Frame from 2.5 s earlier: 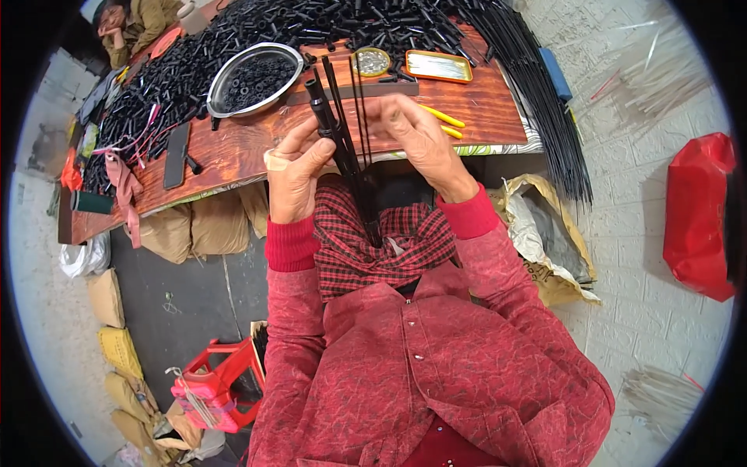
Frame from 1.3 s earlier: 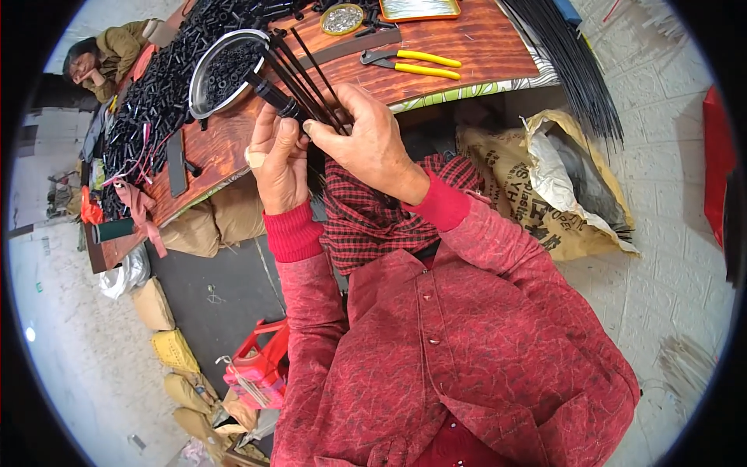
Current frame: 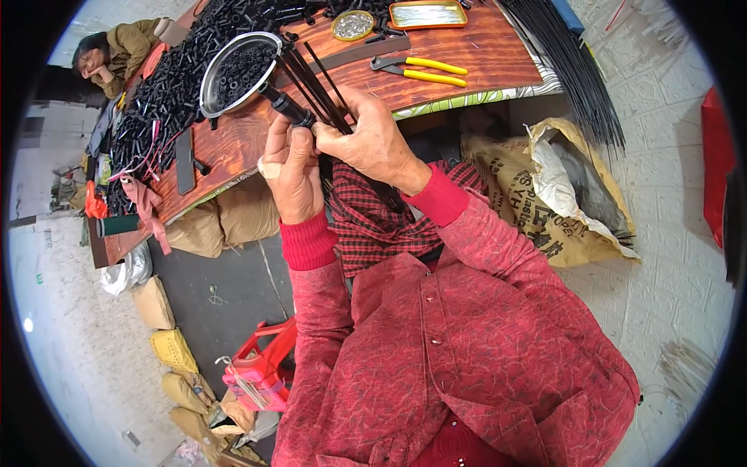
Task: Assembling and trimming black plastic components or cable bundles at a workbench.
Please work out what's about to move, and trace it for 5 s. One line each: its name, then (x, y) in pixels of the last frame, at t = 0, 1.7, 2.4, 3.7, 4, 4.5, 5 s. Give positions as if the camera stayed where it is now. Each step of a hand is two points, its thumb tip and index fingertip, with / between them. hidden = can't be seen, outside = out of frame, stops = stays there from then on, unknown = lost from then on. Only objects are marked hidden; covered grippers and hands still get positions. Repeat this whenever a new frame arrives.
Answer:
black umbrella rib and shaft assembly: (327, 126) (329, 150) (303, 194) (288, 169) (292, 165) stops
left hand: (301, 127)/(291, 104) (300, 138)/(297, 112) (262, 170)/(271, 160) (260, 135)/(262, 114) (239, 145)/(251, 121) (260, 137)/(265, 127) (265, 137)/(267, 127)
right hand: (317, 129)/(321, 117) (316, 142)/(320, 126) (313, 177)/(318, 168) (287, 146)/(275, 168) (285, 138)/(276, 159) (286, 133)/(277, 154) (290, 134)/(280, 156)

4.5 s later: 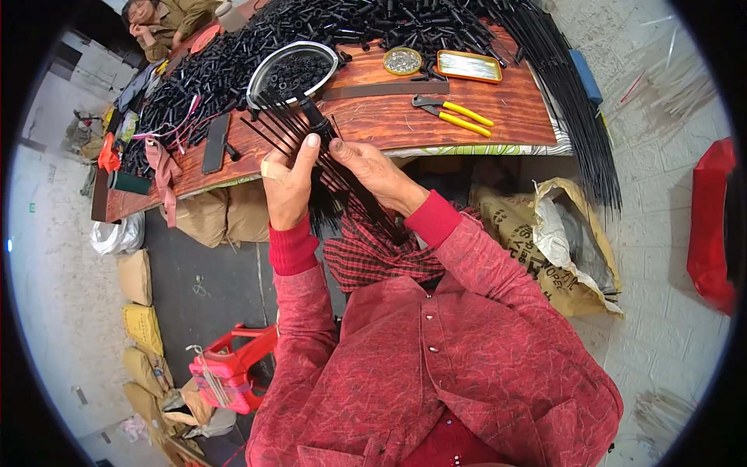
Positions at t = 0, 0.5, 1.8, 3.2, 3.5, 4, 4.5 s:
left hand: (314, 136)/(318, 129) (317, 137)/(318, 130) (325, 137)/(325, 125) (328, 136)/(326, 123) (325, 146)/(323, 132) (319, 140)/(319, 129) (318, 144)/(314, 132)
right hand: (335, 140)/(317, 157) (337, 142)/(318, 160) (344, 145)/(357, 137) (345, 142)/(351, 134) (338, 155)/(349, 150) (344, 154)/(350, 147) (340, 156)/(345, 152)

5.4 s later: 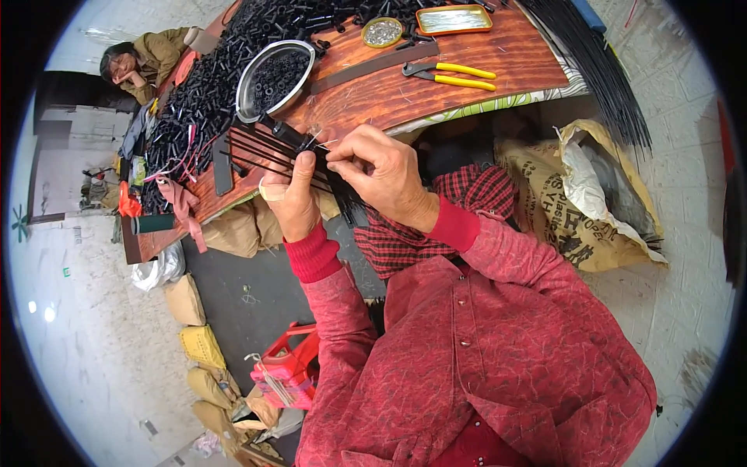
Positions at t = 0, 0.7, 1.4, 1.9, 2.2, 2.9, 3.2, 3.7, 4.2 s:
black umbrella rib and shaft assembly: (321, 172) (321, 168) (319, 187) (316, 190) (317, 192) (329, 195) (329, 192) (325, 179) (331, 177)
left hand: (308, 151)/(296, 131) (309, 147)/(299, 126) (303, 176)/(293, 145) (298, 179)/(287, 150) (303, 179)/(291, 150) (313, 181)/(298, 157) (311, 178)/(299, 153) (310, 154)/(299, 131) (322, 155)/(313, 127)
right hand: (338, 163)/(340, 155) (337, 157)/(330, 148) (336, 170)/(338, 166) (325, 180)/(330, 173) (326, 182)/(331, 177) (327, 172)/(335, 173) (323, 167)/(337, 169) (324, 150)/(323, 148) (336, 148)/(333, 158)

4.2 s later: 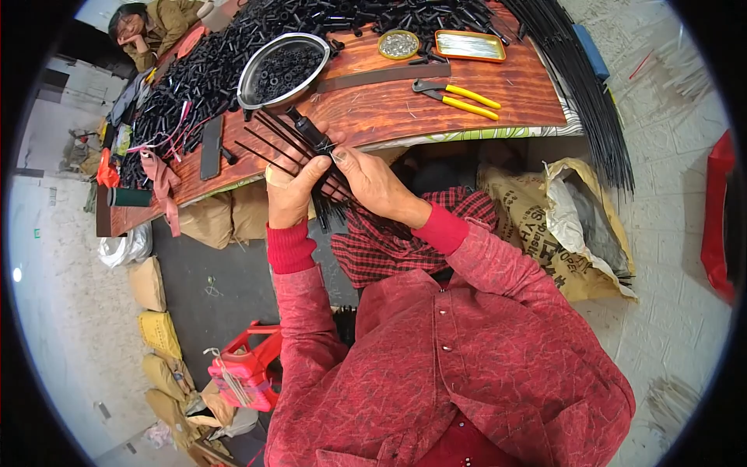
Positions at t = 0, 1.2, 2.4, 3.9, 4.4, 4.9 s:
black umbrella rib and shaft assembly: (329, 179) (352, 171) (364, 170) (364, 179) (365, 179) (372, 183)
yellow-handled cutting pliers: (454, 97) (454, 97) (454, 97) (448, 97) (450, 109) (394, 116)
left hand: (327, 155)/(321, 125) (345, 143)/(342, 126) (364, 145)/(358, 124) (359, 153)/(350, 131) (364, 155)/(354, 132) (373, 156)/(367, 145)
right hand: (340, 151)/(331, 160) (363, 146)/(344, 157) (388, 137)/(379, 125) (470, 113)/(478, 104) (450, 121)/(449, 142) (392, 154)/(392, 147)

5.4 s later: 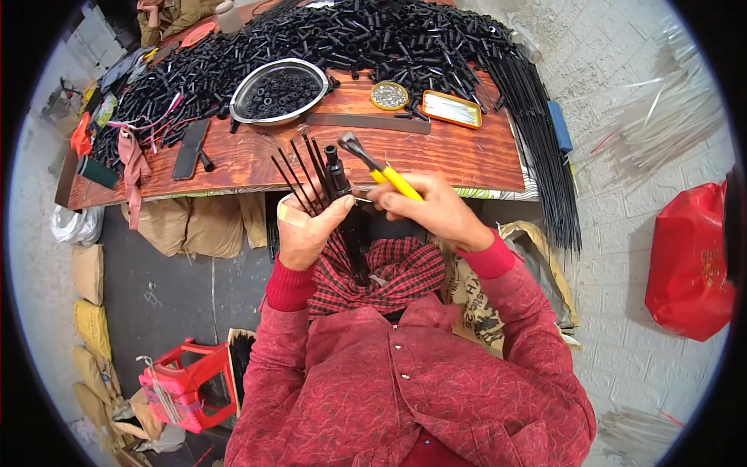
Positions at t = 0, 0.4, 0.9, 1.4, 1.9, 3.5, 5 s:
black umbrella rib and shaft assembly: (347, 219) (344, 220) (344, 223) (345, 219) (345, 220) (339, 234) (340, 232)
yellow-handled cutting pliers: (383, 173) (402, 194) (401, 192) (398, 193) (403, 197) (403, 223) (405, 222)
left hand: (348, 198)/(344, 178) (348, 194)/(343, 170) (348, 194)/(343, 175) (346, 194)/(341, 175) (346, 195)/(341, 178) (346, 221)/(345, 194) (345, 219)/(345, 190)
right hand: (385, 203)/(376, 199) (435, 208)/(408, 192) (442, 211)/(404, 187) (434, 212)/(406, 187) (413, 224)/(426, 204) (430, 225)/(448, 241) (425, 219)/(433, 252)

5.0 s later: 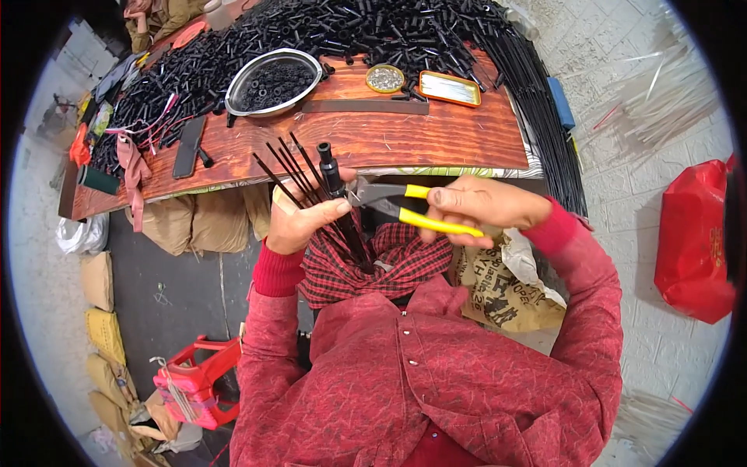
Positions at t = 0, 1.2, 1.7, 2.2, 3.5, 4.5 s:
black umbrella rib and shaft assembly: (343, 217) (340, 216) (341, 219) (331, 214) stops
yellow-handled cutting pliers: (409, 204) (402, 210) (403, 215) (409, 203) (364, 163) (384, 205)
left hand: (348, 204)/(346, 175) (344, 209)/(343, 179) (346, 210)/(345, 179) (335, 202)/(335, 169) (327, 208)/(321, 168) (331, 205)/(322, 172)
right hand: (429, 201)/(439, 234) (429, 195)/(419, 243) (417, 224)/(422, 249) (421, 221)/(421, 228) (368, 198)/(360, 178) (410, 222)/(398, 200)

